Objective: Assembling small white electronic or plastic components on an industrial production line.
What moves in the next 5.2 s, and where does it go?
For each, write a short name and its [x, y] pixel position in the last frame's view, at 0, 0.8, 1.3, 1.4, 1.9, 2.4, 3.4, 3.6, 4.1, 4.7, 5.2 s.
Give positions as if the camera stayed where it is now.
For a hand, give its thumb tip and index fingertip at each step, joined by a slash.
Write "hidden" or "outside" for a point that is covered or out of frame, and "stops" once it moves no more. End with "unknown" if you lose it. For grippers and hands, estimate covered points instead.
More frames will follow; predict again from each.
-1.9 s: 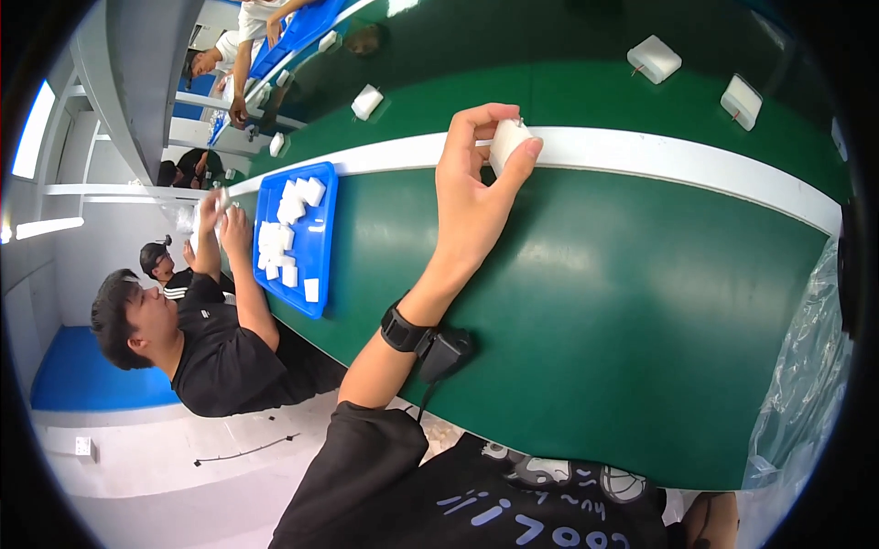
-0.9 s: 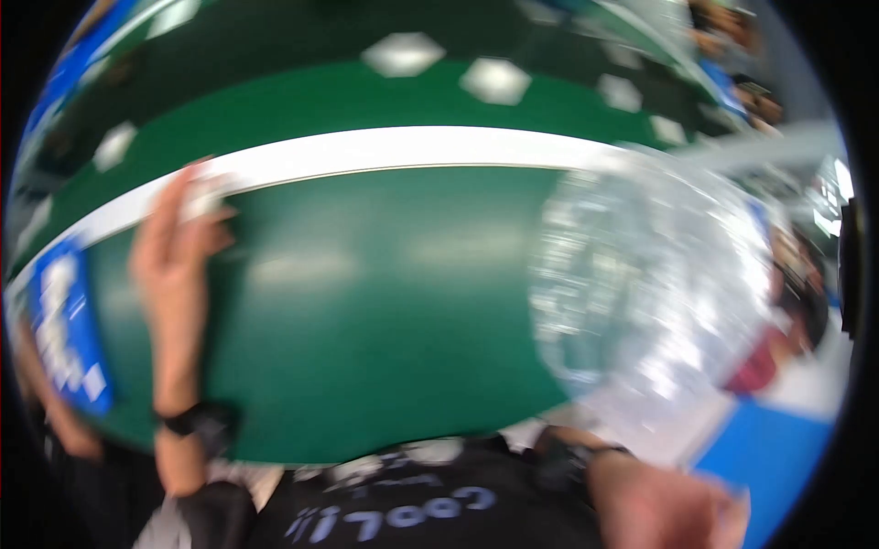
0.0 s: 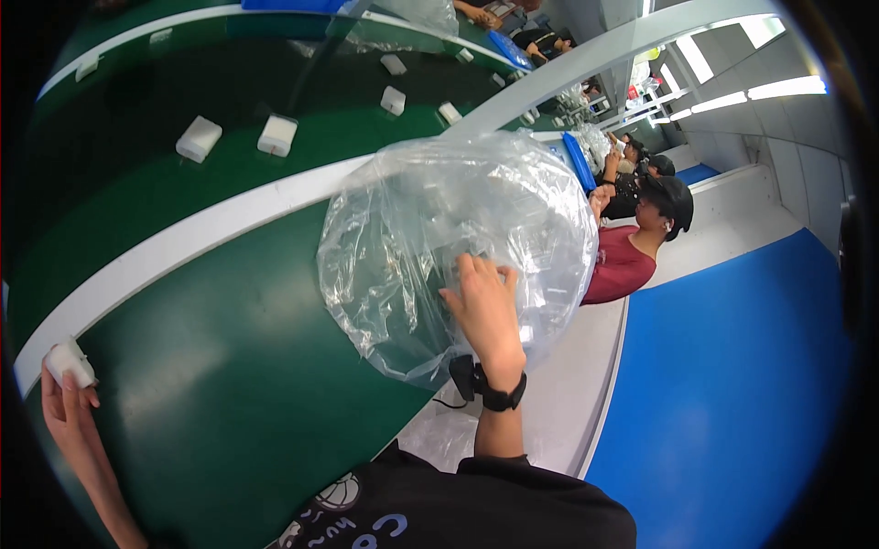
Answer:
white charger plug: [69, 365] [104, 401] [115, 369] [117, 374] [115, 396] [118, 401] [144, 384] [148, 385] stops
clear plastic sleeve: hidden [168, 315] [145, 345] [145, 352] [147, 374] [147, 378] [153, 379] stops
left hand: [62, 372]/[61, 346] [102, 403]/[96, 391] [114, 377]/[109, 345] [117, 382]/[110, 348] [120, 394]/[108, 372] [124, 400]/[111, 373] [160, 425]/[119, 361] [152, 416]/[119, 365] [143, 414]/[127, 388] [152, 414]/[134, 386] [143, 411]/[125, 376]
right hand: [449, 291]/[458, 265] [172, 326]/[155, 286] [155, 351]/[134, 306] [155, 359]/[134, 317] [159, 388]/[138, 342] [160, 392]/[130, 339] [167, 408]/[131, 343] [165, 396]/[137, 348] [166, 397]/[143, 372] [168, 401]/[145, 371] [169, 408]/[140, 361]

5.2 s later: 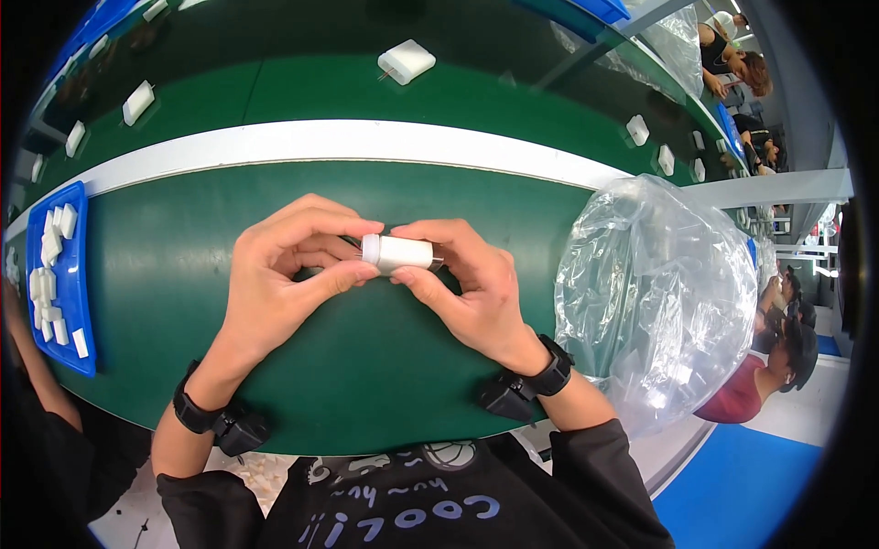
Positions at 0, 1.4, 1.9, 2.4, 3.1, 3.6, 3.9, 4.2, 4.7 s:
white charger plug: [398, 253] [421, 281] [418, 254] [380, 254] [379, 262] [369, 256] [384, 245] [389, 107] [416, 90]
white charger plug: [137, 103] [137, 103] [137, 103] [137, 103] [137, 103] [137, 103] [137, 103] [137, 103] [252, 66]
clear plastic sleeve: [411, 253] [418, 271] [418, 246] [380, 244] [379, 254] [369, 248] [384, 238] [389, 101] [415, 87]
left hand: [363, 269]/[369, 229] [360, 318]/[322, 226] [378, 310]/[357, 183] [385, 314]/[376, 188] [375, 301]/[329, 281] [366, 300]/[305, 313] [364, 296]/[296, 293] [321, 138]/[297, 131] [253, 77]/[251, 46]
right hand: [396, 282]/[400, 226] [381, 315]/[363, 231] [392, 308]/[400, 208] [388, 305]/[385, 209] [383, 303]/[396, 210] [383, 296]/[390, 208] [381, 286]/[381, 212] [420, 240]/[445, 174] [625, 288]/[634, 288]

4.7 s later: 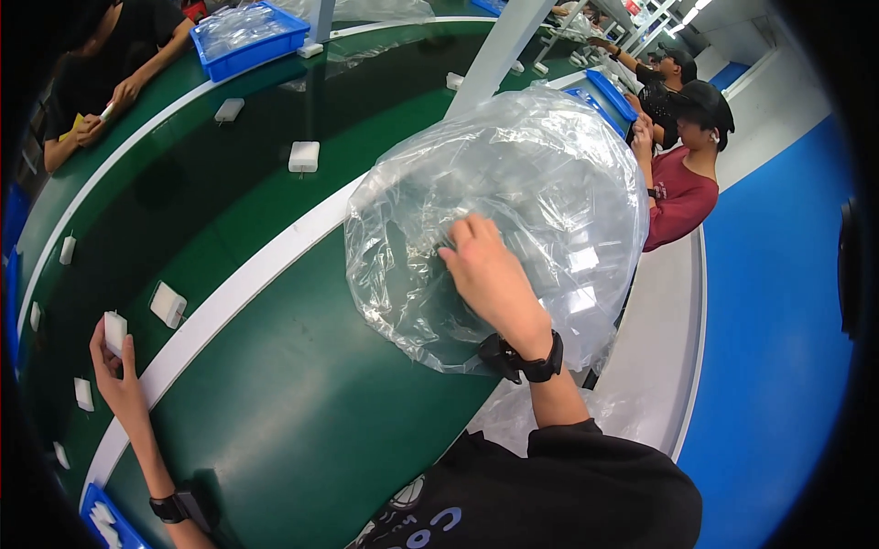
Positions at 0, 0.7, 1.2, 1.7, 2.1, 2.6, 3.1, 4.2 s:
white charger plug: [115, 334] [191, 434] [167, 474] [162, 475] [163, 492] [155, 487] [162, 489] [186, 468]
clear plastic sleeve: hidden [413, 277] [227, 408] [217, 428] [219, 439] [218, 423] [218, 444] [219, 448]
left hand: [121, 339]/[105, 320] [221, 438]/[190, 404] [202, 441]/[193, 409] [207, 442]/[195, 422] [205, 459]/[197, 443] [204, 460]/[185, 436] [214, 463]/[191, 446] [205, 462]/[190, 441]
right hand: [445, 254]/[457, 245] [418, 282]/[416, 249] [240, 407]/[206, 387] [222, 434]/[191, 410] [230, 450]/[197, 421] [227, 435]/[201, 402] [229, 453]/[204, 432] [228, 465]/[196, 432]

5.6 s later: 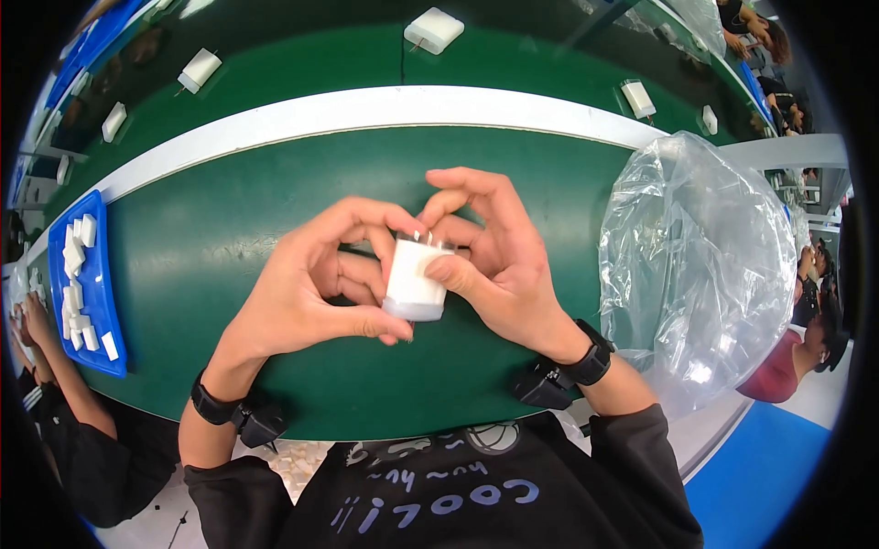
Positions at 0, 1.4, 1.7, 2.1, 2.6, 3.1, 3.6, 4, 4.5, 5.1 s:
white charger plug: [416, 280] [397, 243] [395, 236] [412, 253] [418, 249] [484, 30] stops
white charger plug: [199, 70] [199, 70] [199, 70] [199, 70] [199, 70] [338, 26] [258, 104] [231, 165] [231, 167] [311, 186]
clear plastic sleeve: [418, 270] [398, 239] [397, 231] [413, 249] [416, 243] [475, 30] stops
clear plastic sleeve: hidden hidden hidden hidden hidden hidden hidden hidden [571, 167] [374, 174]
left hand: [404, 319]/[414, 236] [409, 319]/[399, 181] [405, 308]/[380, 200] [416, 311]/[326, 304] [409, 307]/[332, 296] [361, 52]/[334, 6] [276, 107]/[278, 91] [219, 158]/[258, 136] [225, 160]/[275, 159] [316, 189]/[323, 167]
right hand: [426, 270]/[431, 175] [411, 300]/[423, 191] [414, 299]/[421, 188] [422, 292]/[425, 210] [425, 295]/[433, 202] [499, 230]/[526, 165] [670, 268]/[691, 256] [690, 265]/[709, 241] [586, 180]/[576, 130] [383, 193]/[369, 149]

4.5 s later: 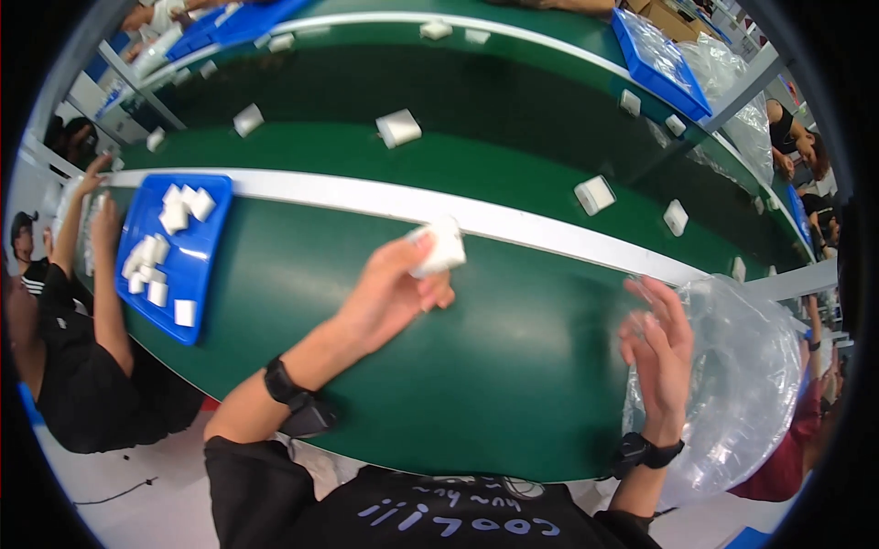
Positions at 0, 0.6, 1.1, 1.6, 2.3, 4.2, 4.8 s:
white charger plug: [437, 247] [484, 279] [479, 298] [482, 286] [506, 300] [496, 300] [493, 333]
clear plastic sleeve: [639, 305] [526, 285] [513, 298] [521, 290] [507, 304] [502, 303] [492, 328]
left hand: [420, 235]/[451, 248] [477, 281]/[479, 265] [474, 289]/[472, 279] [459, 296]/[458, 271] [471, 320]/[482, 266] [463, 301]/[475, 285] [466, 362]/[494, 294]
right hand: [647, 315]/[646, 278] [528, 300]/[521, 265] [513, 316]/[516, 276] [521, 308]/[524, 272] [493, 327]/[511, 275] [499, 317]/[504, 291] [502, 324]/[503, 284]

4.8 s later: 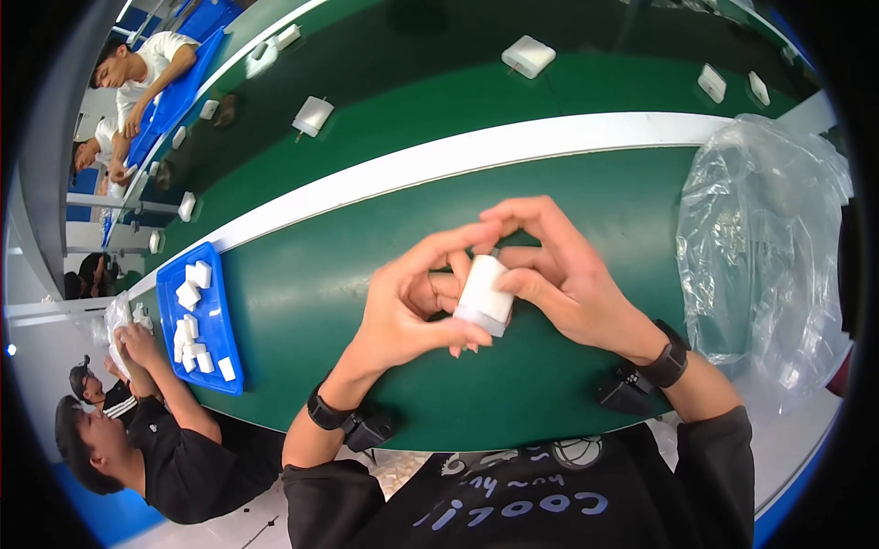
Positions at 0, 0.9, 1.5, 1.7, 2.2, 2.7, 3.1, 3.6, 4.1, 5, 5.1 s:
white charger plug: [485, 294] [452, 278] [438, 283] [446, 273] [364, 58] stops
white charger plug: [312, 115] [312, 115] [312, 115] [312, 115] [312, 115] [388, 70] [402, 135] [403, 153] [396, 149] [444, 232] [443, 233]
clear plastic sleeve: [488, 285] [453, 269] [438, 275] [445, 267] [361, 55] stops
clear plastic sleeve: hidden hidden hidden hidden hidden hidden hidden [806, 234] [651, 249] [464, 173] [462, 179]
left hand: [481, 329]/[486, 240] [470, 328]/[447, 213] [473, 332]/[438, 269] [480, 325]/[431, 299] [319, 129]/[306, 106] [369, 94]/[348, 72] [383, 163]/[371, 122] [394, 172]/[385, 130] [391, 164]/[381, 120] [409, 183]/[405, 142] [403, 181]/[401, 150]
right hand: [505, 273]/[491, 225] [477, 309]/[468, 227] [476, 317]/[459, 236] [475, 316]/[465, 237] [481, 261]/[479, 215] [561, 244]/[564, 230] [766, 260]/[782, 239] [784, 283]/[793, 261] [634, 283]/[637, 211] [460, 199]/[450, 168] [459, 207]/[449, 169]

